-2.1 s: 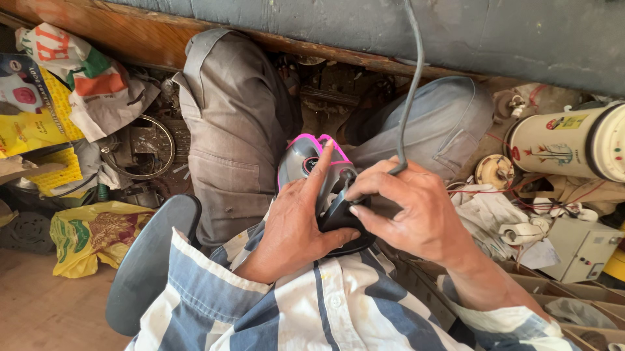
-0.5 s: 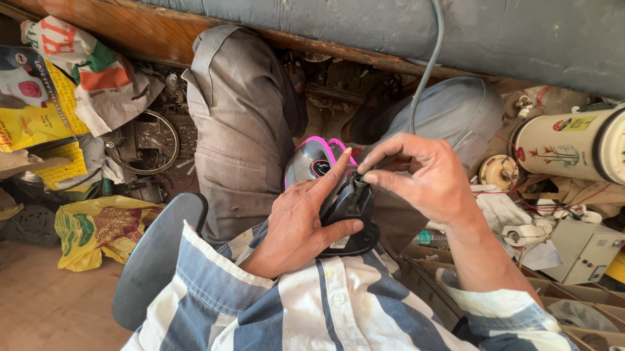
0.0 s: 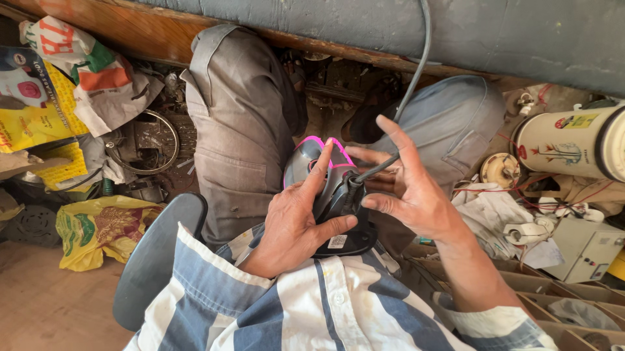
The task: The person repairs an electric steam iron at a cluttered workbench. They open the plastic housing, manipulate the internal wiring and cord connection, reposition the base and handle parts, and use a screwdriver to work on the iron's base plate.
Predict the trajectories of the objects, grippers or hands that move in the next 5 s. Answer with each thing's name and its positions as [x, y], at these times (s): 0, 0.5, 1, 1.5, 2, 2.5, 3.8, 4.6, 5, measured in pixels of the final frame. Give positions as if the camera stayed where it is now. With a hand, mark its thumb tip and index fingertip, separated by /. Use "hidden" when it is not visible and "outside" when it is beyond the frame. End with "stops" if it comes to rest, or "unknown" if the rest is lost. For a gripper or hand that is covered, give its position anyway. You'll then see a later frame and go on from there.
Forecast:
grey and pink steam iron: [330, 193] [326, 189] [322, 181] [312, 179] [312, 185] [310, 185] [311, 184] [304, 197] [313, 193]
left hand: [355, 226]/[325, 139] [346, 219]/[309, 133] [346, 223]/[309, 133] [345, 229]/[312, 136] [342, 229]/[312, 142] [338, 225]/[304, 139] [325, 208]/[280, 118] [308, 224]/[282, 125] [323, 237]/[294, 128]
right hand: [365, 201]/[383, 118] [355, 195]/[390, 125] [356, 199]/[383, 162] [351, 205]/[350, 181] [345, 197]/[346, 171] [334, 204]/[319, 161] [375, 169]/[373, 158] [327, 181]/[312, 140] [334, 217]/[319, 147]

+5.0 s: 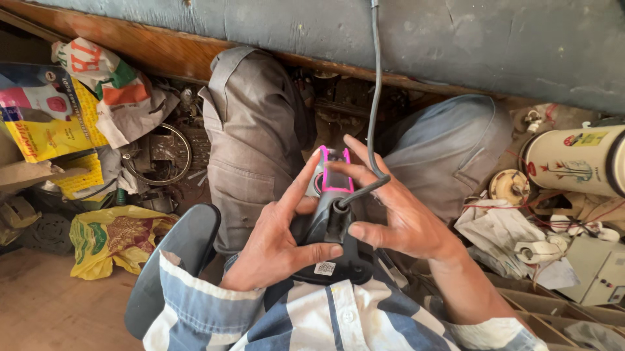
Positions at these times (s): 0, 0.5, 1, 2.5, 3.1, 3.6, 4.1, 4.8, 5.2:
grey and pink steam iron: [332, 210] [327, 201] [310, 161] [327, 124] outside outside [400, 5] [401, 2] outside
left hand: [342, 254]/[315, 145] [348, 248]/[312, 151] [338, 260]/[332, 189] [342, 227]/[359, 234] [359, 110]/[374, 99] [372, 127]/[393, 121] [375, 130]/[399, 128] [381, 130]/[408, 121] [360, 95]/[400, 56]
right hand: [353, 233]/[338, 164] [352, 229]/[326, 187] [362, 260]/[362, 167] [370, 240]/[369, 205] [386, 134]/[394, 95] [387, 134]/[406, 109] [393, 142]/[413, 106] [392, 138]/[418, 108] [398, 125]/[418, 70]

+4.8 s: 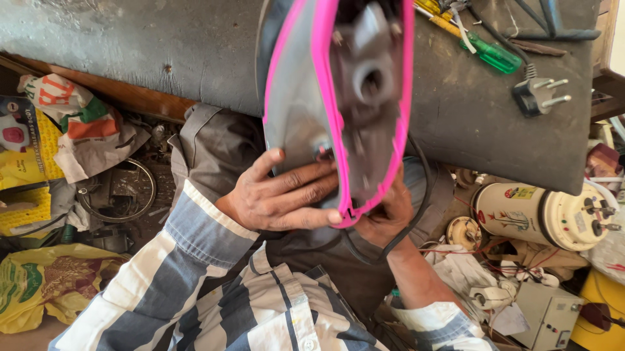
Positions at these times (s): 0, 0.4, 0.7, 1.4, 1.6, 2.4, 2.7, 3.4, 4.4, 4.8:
grey and pink steam iron: [338, 102] [314, 88] [306, 76] [307, 37] [296, 31] [300, 56] [317, 66] [339, 250] [315, 252] [309, 243]
left hand: [323, 203]/[340, 204] [306, 171]/[333, 150] [321, 178]/[325, 118] [360, 166]/[343, 83] [352, 149]/[319, 50] [342, 139]/[295, 15] [353, 134]/outside outside/[300, 28] [318, 267]/[288, 166] [312, 251]/[287, 167]
right hand: [335, 209]/[355, 185] [338, 201]/[352, 158] [347, 190]/[358, 136] [354, 167]/[359, 110] [349, 142]/[350, 78] [353, 111]/[361, 32] [340, 166]/[382, 74] [389, 254]/[410, 168] [333, 283]/[379, 239] [327, 284]/[370, 220]

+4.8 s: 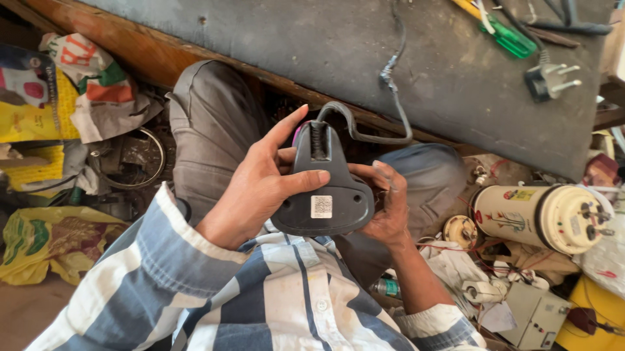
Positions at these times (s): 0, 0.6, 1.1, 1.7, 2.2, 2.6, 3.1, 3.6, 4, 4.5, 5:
grey and pink steam iron: [320, 181] [320, 172] [377, 42] outside outside outside outside outside outside outside outside
green-handled screwdriver: [488, 23] [488, 23] [488, 23] [488, 23] [417, 29] [430, 26] stops
left hand: [326, 178]/[306, 108] [319, 162]/[299, 84] [358, 80]/outside outside outside outside outside outside outside outside unknown
right hand: [332, 229]/[379, 164] [338, 207]/[371, 154] [399, 153]/[447, 79] [464, 35]/outside [439, 43]/outside outside outside outside outside outside unknown

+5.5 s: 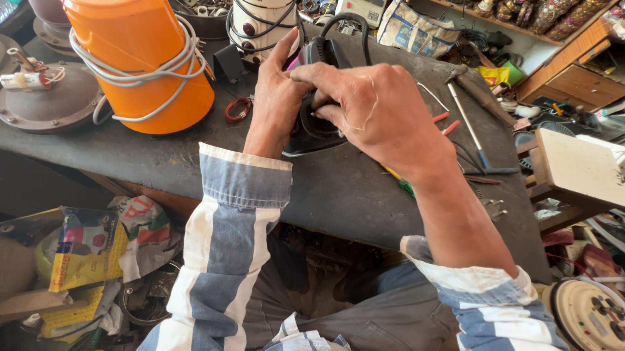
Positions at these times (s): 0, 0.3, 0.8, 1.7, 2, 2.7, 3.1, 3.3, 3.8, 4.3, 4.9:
green-handled screwdriver: [401, 180] [401, 180] [401, 180] [517, 181] [432, 178] [414, 165] [412, 161] [394, 153] [374, 151] [379, 147] [375, 146]
small metal screw: [313, 114] [304, 112] [299, 120] [299, 120] [299, 120] [300, 124] [300, 123] [298, 123] [292, 124] hidden hidden
left hand: [317, 79]/[299, 28] [311, 78]/[288, 25] [312, 77]/[280, 27] [317, 80]/[284, 27] [316, 83]/[285, 30] [316, 85]/[282, 32] [317, 85]/[283, 31] [313, 84]/[282, 29] [311, 88]/[278, 35] stops
right hand: [314, 116]/[299, 74] [300, 113]/[281, 69] [422, 169]/[429, 153] [533, 186]/[620, 185] [432, 192]/[567, 211] [405, 169]/[495, 158] [404, 164]/[487, 154] [406, 156]/[437, 98] [382, 172]/[416, 115] [379, 167]/[421, 103] [374, 167]/[404, 101]

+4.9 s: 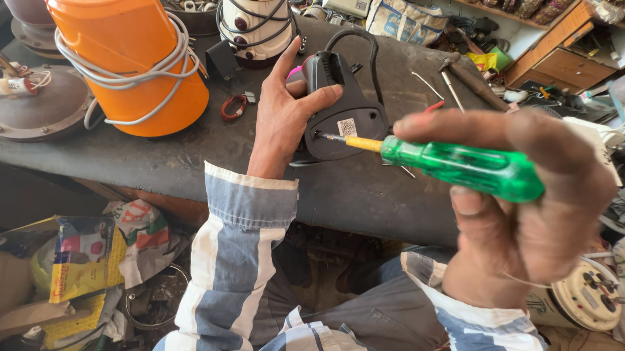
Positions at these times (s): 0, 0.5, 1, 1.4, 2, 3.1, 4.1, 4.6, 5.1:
green-handled screwdriver: [400, 151] [403, 150] [398, 152] [399, 153] [401, 154] [397, 162] [405, 156] [390, 155] [385, 159]
right hand: [432, 187]/[484, 132] [433, 181]/[498, 119] [421, 175]/[493, 109] [431, 176]/[500, 104] [429, 181]/[481, 125] [426, 182]/[490, 115] [424, 193]/[498, 158] [417, 195]/[494, 163] [419, 193]/[483, 151]

